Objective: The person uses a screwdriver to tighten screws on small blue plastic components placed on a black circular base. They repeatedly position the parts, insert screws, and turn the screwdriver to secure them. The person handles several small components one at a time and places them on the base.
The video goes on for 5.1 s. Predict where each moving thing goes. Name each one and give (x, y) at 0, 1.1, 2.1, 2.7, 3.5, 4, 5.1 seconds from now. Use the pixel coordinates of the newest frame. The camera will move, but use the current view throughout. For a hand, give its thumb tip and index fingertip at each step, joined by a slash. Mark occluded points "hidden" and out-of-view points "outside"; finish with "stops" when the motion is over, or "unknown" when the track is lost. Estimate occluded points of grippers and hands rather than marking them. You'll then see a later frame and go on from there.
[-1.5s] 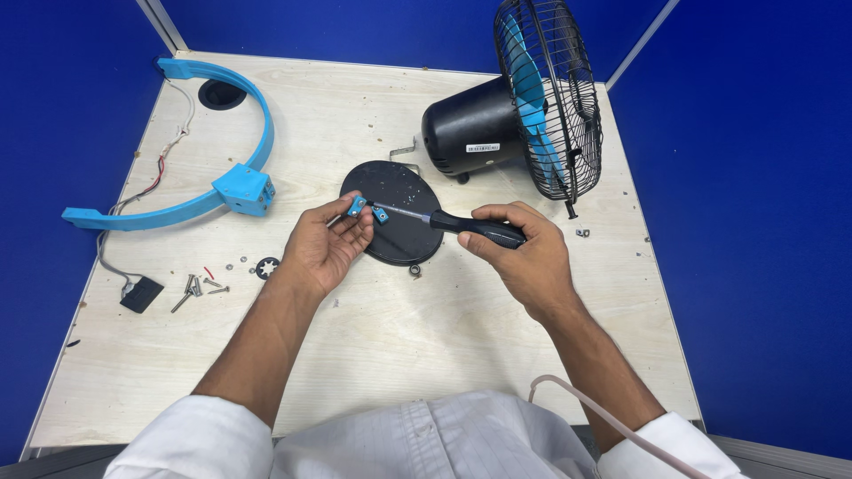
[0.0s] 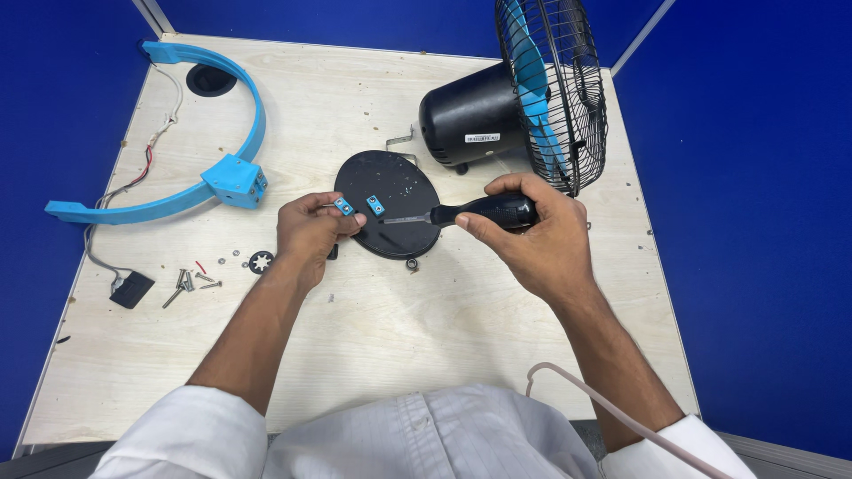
black-handled screwdriver: (459, 214) (422, 181) (369, 154) (378, 155) (372, 159) (352, 169) (367, 171)
small blue plastic block: (343, 206) (359, 216) stops
left hand: (360, 221)/(346, 197) (371, 234)/(358, 209) (370, 236)/(354, 217) (370, 233)/(352, 214) (367, 233)/(353, 216) (369, 233)/(350, 219) (366, 235)/(359, 216)
right hand: (466, 223)/(488, 200) (413, 191)/(434, 150) (335, 129)/(348, 85) (348, 130)/(380, 101) (328, 127)/(364, 98) (330, 160)/(316, 107) (331, 159)/(354, 114)

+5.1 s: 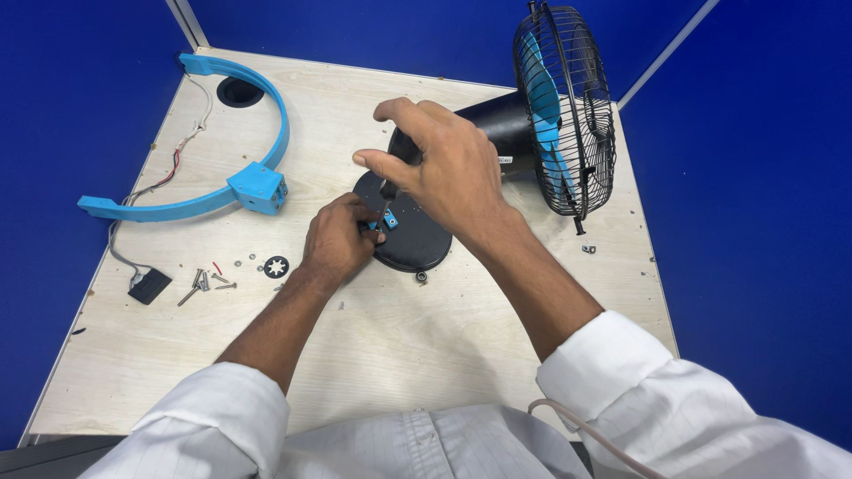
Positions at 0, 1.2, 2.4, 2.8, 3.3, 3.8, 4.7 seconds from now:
black-handled screwdriver: (394, 178) (389, 180) (384, 188) (405, 176) (391, 173) (380, 168) (402, 175)
right hand: (362, 165)/(386, 123) (371, 140)/(380, 102) (355, 174)/(355, 119) (387, 139)/(419, 145) (372, 151)/(412, 153) (345, 177)/(359, 138) (392, 178)/(387, 133)

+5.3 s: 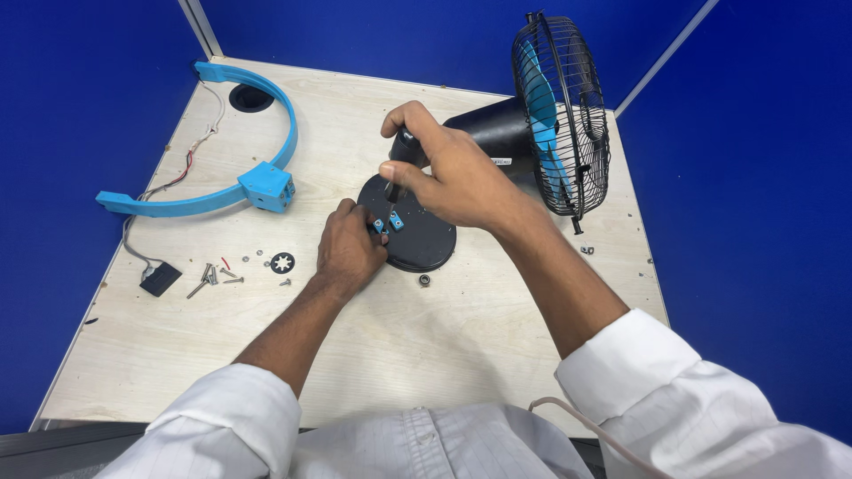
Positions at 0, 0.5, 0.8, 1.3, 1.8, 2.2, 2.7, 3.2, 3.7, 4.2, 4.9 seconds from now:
right hand: (382, 170)/(389, 136) (372, 156)/(398, 132) (363, 170)/(379, 150) (377, 138)/(399, 134) (387, 170)/(387, 116) (391, 151)/(428, 159) (404, 167)/(416, 124) (373, 170)/(392, 137) (386, 152)/(407, 121) (377, 169)/(374, 111) (400, 187)/(398, 141)

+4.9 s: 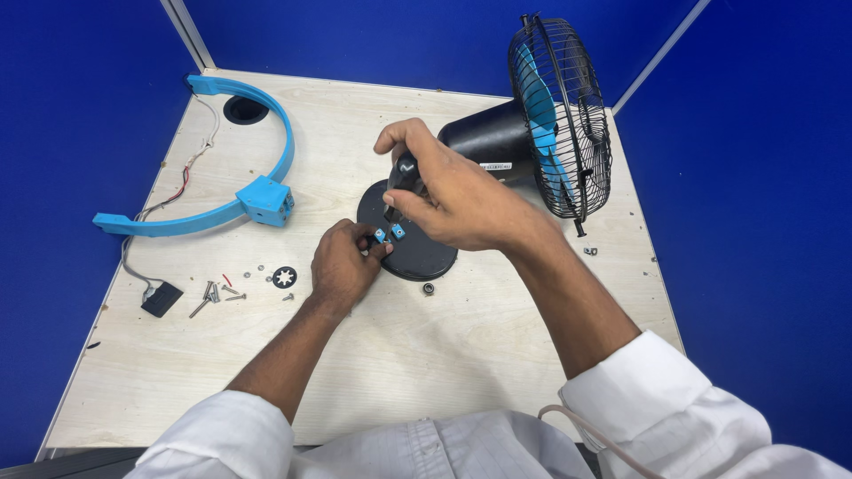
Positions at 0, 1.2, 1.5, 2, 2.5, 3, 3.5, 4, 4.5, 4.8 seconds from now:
black-handled screwdriver: (398, 193) (410, 193) (420, 193) (411, 198) (410, 198) (423, 195) (408, 192) (403, 193) (411, 187) (406, 193)
right hand: (397, 202)/(394, 155) (411, 200)/(404, 175) (406, 159)/(439, 166) (447, 211)/(410, 176) (408, 199)/(406, 179) (414, 178)/(440, 176) (403, 200)/(414, 167) (409, 213)/(402, 180) (408, 188)/(423, 172) (408, 214)/(404, 186)

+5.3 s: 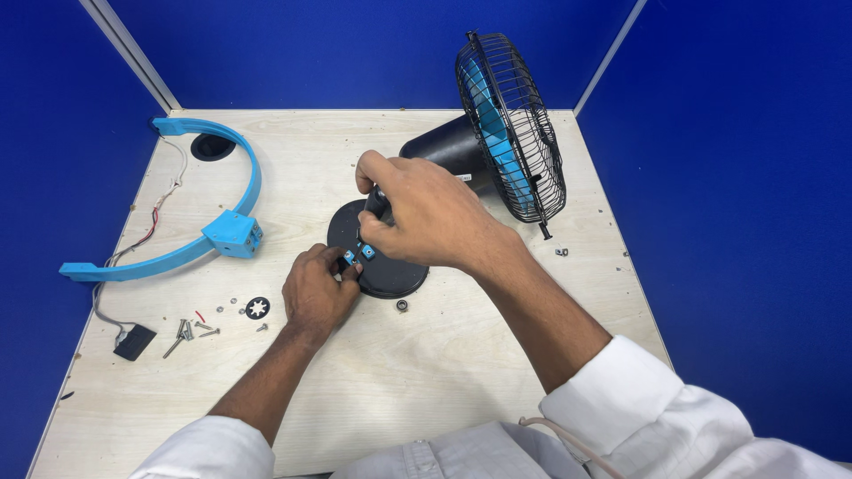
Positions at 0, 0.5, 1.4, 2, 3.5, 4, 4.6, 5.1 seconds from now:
black-handled screwdriver: (371, 210) (365, 217) (360, 214) (379, 220) (402, 226) (382, 247) stops
small blue plastic block: (349, 257) (350, 258) (350, 258) (351, 260) (345, 249) (365, 256) (377, 244) (375, 249)
left hand: (361, 272)/(345, 260) (359, 272)/(345, 258) (360, 274)/(345, 259) (361, 273)/(346, 266) (356, 261)/(344, 243) (372, 273)/(366, 249) (384, 265)/(374, 233) (383, 265)/(372, 239)
right hand: (368, 221)/(372, 189) (344, 203)/(371, 191) (353, 227)/(357, 182) (385, 228)/(365, 171) (413, 227)/(431, 219) (392, 271)/(400, 259) (391, 253)/(383, 249) (391, 254)/(382, 254)

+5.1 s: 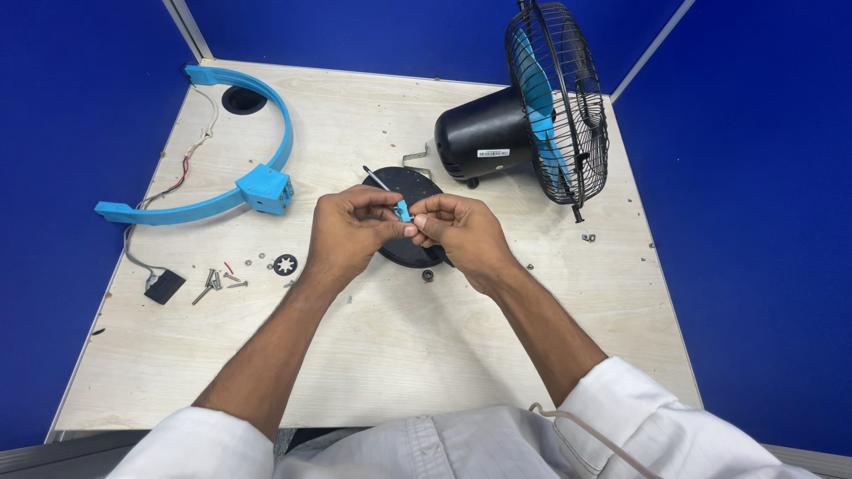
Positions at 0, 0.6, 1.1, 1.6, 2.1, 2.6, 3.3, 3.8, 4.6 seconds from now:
small blue plastic block: (403, 212) (408, 234) (404, 232) (416, 238) (410, 247) (418, 239) (412, 232) (396, 244) (315, 182)
left hand: (410, 228)/(402, 201) (411, 247)/(408, 223) (409, 244)/(406, 226) (419, 250)/(417, 233) (413, 250)/(418, 244) (422, 250)/(420, 234) (417, 246)/(417, 225) (398, 238)/(397, 244) (312, 181)/(319, 172)
right hand: (419, 218)/(410, 217) (416, 225)/(410, 251) (417, 236)/(424, 252) (426, 236)/(433, 258) (422, 243)/(432, 262) (430, 237)/(431, 249) (422, 227)/(421, 255) (412, 248)/(417, 245) (445, 246)/(433, 235)

